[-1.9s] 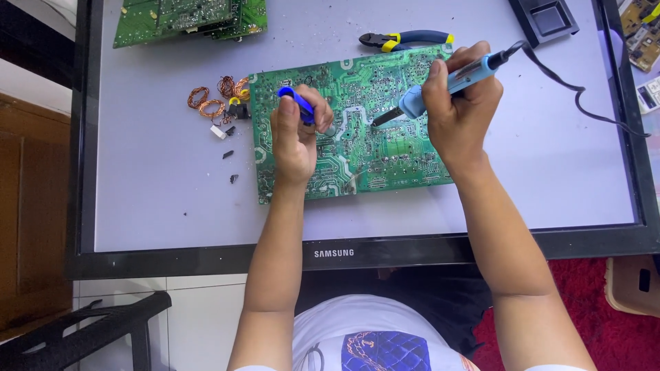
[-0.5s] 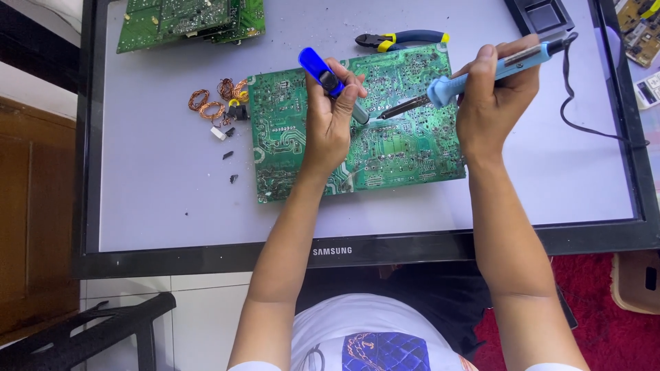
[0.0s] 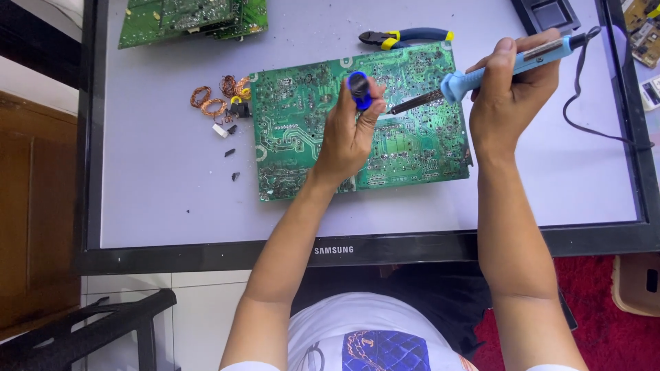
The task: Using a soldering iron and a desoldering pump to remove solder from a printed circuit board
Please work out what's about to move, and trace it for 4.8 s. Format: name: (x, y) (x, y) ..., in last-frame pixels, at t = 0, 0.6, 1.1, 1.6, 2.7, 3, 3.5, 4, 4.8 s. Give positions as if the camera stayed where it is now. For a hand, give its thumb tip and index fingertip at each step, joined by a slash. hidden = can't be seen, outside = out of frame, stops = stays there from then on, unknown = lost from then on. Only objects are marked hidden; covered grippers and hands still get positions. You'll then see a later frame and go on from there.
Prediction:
light blue soldering iron: (470, 81) (454, 80) (450, 82) (449, 84) (466, 76) (470, 69) (455, 75) (450, 79) (445, 85)
blue and grey desoldering pump: (363, 99) (297, 110) (316, 103) (312, 99) (346, 86) (347, 85) (283, 102) (287, 109) (299, 92)
left hand: (374, 103)/(373, 92) (274, 111)/(311, 116) (310, 96)/(334, 111) (311, 92)/(330, 94) (361, 84)/(360, 71) (360, 87)/(358, 76) (268, 96)/(285, 91) (265, 100)/(302, 113) (302, 86)/(317, 78)
right hand: (507, 38)/(505, 56) (481, 40)/(484, 57) (465, 49)/(473, 59) (456, 63)/(468, 63) (485, 37)/(495, 49) (495, 30)/(502, 43) (476, 37)/(484, 44) (464, 50)/(480, 50) (451, 60)/(473, 57)

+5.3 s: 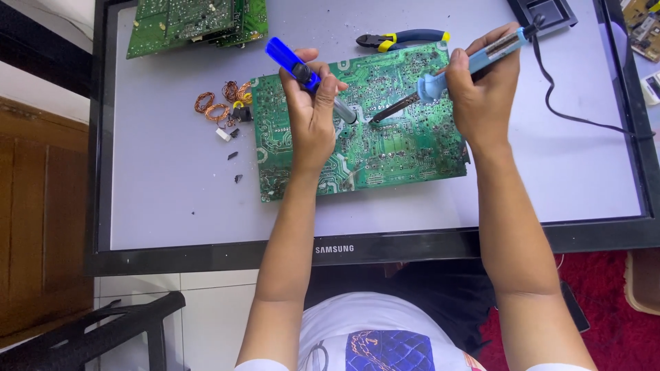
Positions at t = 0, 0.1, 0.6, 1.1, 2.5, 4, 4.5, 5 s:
light blue soldering iron: (445, 79) (445, 80) (468, 75) (461, 74) (441, 80) (467, 75) (470, 72) (456, 70)
blue and grey desoldering pump: (313, 83) (318, 83) (341, 84) (321, 102) (294, 98) (341, 83) (345, 97) (296, 106)
left hand: (328, 76)/(317, 56) (333, 76)/(323, 58) (357, 79)/(350, 62) (336, 92)/(332, 85) (292, 88)/(311, 86) (355, 79)/(348, 63) (356, 93)/(354, 83) (266, 102)/(305, 105)
right hand: (457, 49)/(473, 52) (458, 48)/(474, 53) (488, 37)/(503, 42) (481, 35)/(495, 43) (453, 53)/(471, 49) (485, 42)/(502, 44) (494, 37)/(512, 36) (471, 38)/(499, 38)

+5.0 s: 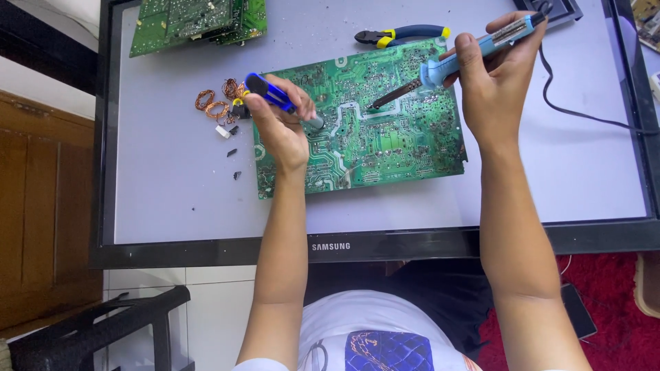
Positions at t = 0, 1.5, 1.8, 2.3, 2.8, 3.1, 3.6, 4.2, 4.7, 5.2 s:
light blue soldering iron: (450, 65) (419, 87) (413, 90) (429, 79) (452, 73) (458, 70) (442, 70) (438, 68) (417, 79) (419, 76)
blue and grey desoldering pump: (287, 103) (285, 90) (286, 90) (311, 74) (331, 78) (356, 79) (281, 99) (283, 105) (288, 108) (286, 92)
left hand: (255, 99)/(296, 102) (287, 81)/(301, 78) (294, 82)/(294, 70) (325, 67)/(318, 53) (344, 74)/(338, 60) (367, 82)/(363, 73) (290, 87)/(286, 83) (260, 109)/(295, 100) (265, 108)/(309, 115) (283, 83)/(301, 76)
right hand: (464, 33)/(492, 32) (424, 78)/(447, 64) (418, 76)/(441, 64) (443, 53)/(465, 49) (474, 41)/(494, 41) (483, 38)/(503, 39) (462, 39)/(482, 42) (451, 37)/(476, 43) (424, 57)/(448, 50) (428, 50)/(451, 48)

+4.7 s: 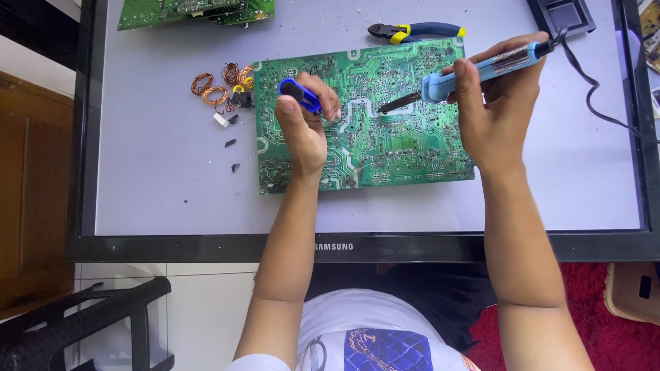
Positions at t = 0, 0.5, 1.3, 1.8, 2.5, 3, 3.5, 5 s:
light blue soldering iron: (451, 82) (452, 80) (470, 80) (482, 80) (469, 77) (474, 76) stops
blue and grey desoldering pump: (310, 102) (307, 84) (340, 71) (356, 73) (303, 86) (293, 92) stops
left hand: (288, 101)/(329, 111) (305, 75)/(324, 68) (355, 65)/(347, 49) (375, 71)/(368, 58) (322, 78)/(313, 71) (309, 84)/(301, 76) stops
right hand: (462, 59)/(488, 55) (466, 53)/(490, 53) (493, 56)/(513, 58) (511, 53)/(530, 53) (497, 50)/(510, 55) (504, 45)/(516, 56) (504, 44)/(517, 54) (510, 44)/(522, 53)

